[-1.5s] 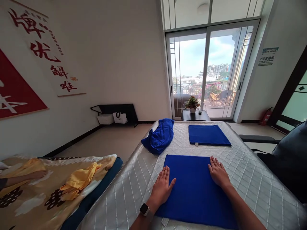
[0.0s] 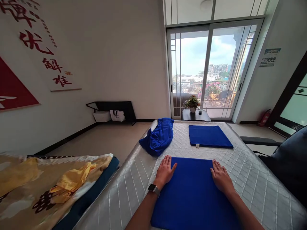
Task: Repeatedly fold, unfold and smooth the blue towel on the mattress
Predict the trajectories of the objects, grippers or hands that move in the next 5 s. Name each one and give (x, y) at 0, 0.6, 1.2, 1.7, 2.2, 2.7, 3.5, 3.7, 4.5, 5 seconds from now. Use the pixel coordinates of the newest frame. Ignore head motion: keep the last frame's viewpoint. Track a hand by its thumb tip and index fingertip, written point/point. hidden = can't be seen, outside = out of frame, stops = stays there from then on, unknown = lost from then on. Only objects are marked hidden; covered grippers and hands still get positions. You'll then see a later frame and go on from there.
left hand: (176, 164)/(170, 156) (176, 164)/(171, 156) (174, 163)/(170, 156) (174, 163)/(169, 156) (211, 170)/(208, 162) (189, 166)/(185, 157) (177, 164)/(170, 157) stops
right hand: (212, 170)/(212, 161) (212, 169)/(213, 161) (211, 169)/(211, 160) (211, 167)/(212, 159) (211, 167)/(211, 159) (211, 167)/(212, 159) (210, 168)/(212, 160) (211, 168)/(212, 160) (212, 177)/(213, 167) (213, 176)/(214, 166)

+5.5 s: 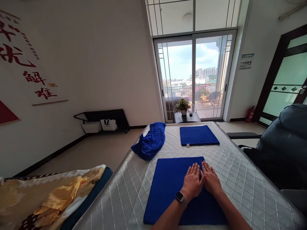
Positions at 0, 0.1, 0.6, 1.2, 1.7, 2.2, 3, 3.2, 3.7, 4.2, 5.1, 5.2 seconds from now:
left hand: (203, 176)/(200, 165) (203, 177)/(200, 166) (173, 176)/(168, 166) (167, 177)/(162, 168) (167, 177)/(162, 168) (172, 177)/(166, 167) (184, 192)/(178, 177) (168, 195)/(163, 180) (166, 196)/(162, 181) (166, 195)/(161, 180) (213, 222)/(205, 194) (207, 222)/(200, 195)
right hand: (202, 174)/(201, 164) (202, 174)/(200, 165) (201, 172)/(202, 163) (202, 172)/(203, 163) (206, 186)/(206, 175) (206, 188)/(206, 176) (206, 188)/(206, 176) (206, 189)/(206, 176) (208, 191)/(208, 179) (210, 206)/(207, 193) stops

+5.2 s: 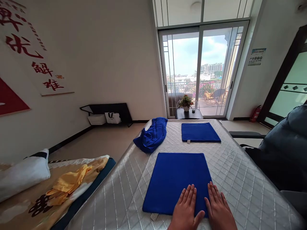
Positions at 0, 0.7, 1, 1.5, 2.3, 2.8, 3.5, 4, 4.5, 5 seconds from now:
left hand: (202, 215)/(197, 190) (158, 204)/(152, 187) (158, 204)/(152, 188) (155, 204)/(150, 189) (198, 184)/(193, 170) (164, 178)/(159, 167) (162, 176)/(158, 167) (161, 175)/(157, 167) (160, 172)/(157, 165) (193, 175)/(191, 164)
right hand: (206, 201)/(205, 187) (208, 201)/(207, 188) (208, 203)/(206, 190) (202, 177)/(203, 167) (203, 179)/(202, 169) (203, 178)/(202, 168) (203, 177)/(203, 168) (200, 164)/(202, 157) (198, 162)/(201, 155) (199, 163)/(199, 156)

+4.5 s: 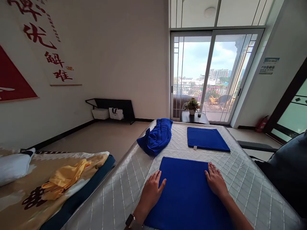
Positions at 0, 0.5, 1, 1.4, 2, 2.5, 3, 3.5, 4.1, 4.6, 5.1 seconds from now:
left hand: (165, 179)/(162, 171) (204, 188)/(200, 174) (208, 174)/(203, 165) (180, 167)/(176, 158) (174, 165)/(169, 157) (173, 165)/(169, 157) (176, 163)/(172, 155) (214, 186)/(210, 173) (170, 184)/(166, 171) (171, 184)/(166, 171) (213, 213)/(211, 190)
right hand: (206, 172)/(208, 164) (207, 174)/(207, 165) (207, 174)/(207, 165) (207, 173)/(208, 165) (207, 173)/(209, 165) (211, 184)/(211, 174) (210, 185)/(211, 174) (212, 187)/(211, 175) (211, 186)/(211, 175) (217, 211)/(216, 195) (217, 215)/(214, 199)

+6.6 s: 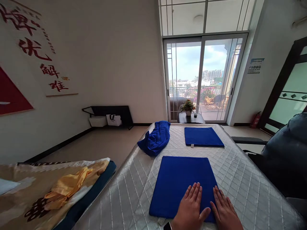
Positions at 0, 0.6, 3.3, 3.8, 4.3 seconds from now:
folded blue towel: (185, 185) (185, 185) hidden hidden (217, 166)
left hand: (207, 210)/(203, 187) (176, 202)/(174, 184) unknown

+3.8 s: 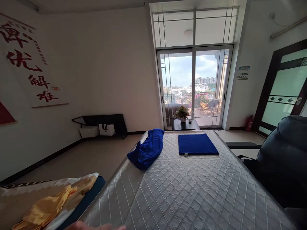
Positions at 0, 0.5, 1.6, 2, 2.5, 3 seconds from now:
folded blue towel: hidden (207, 181) (196, 140) stops

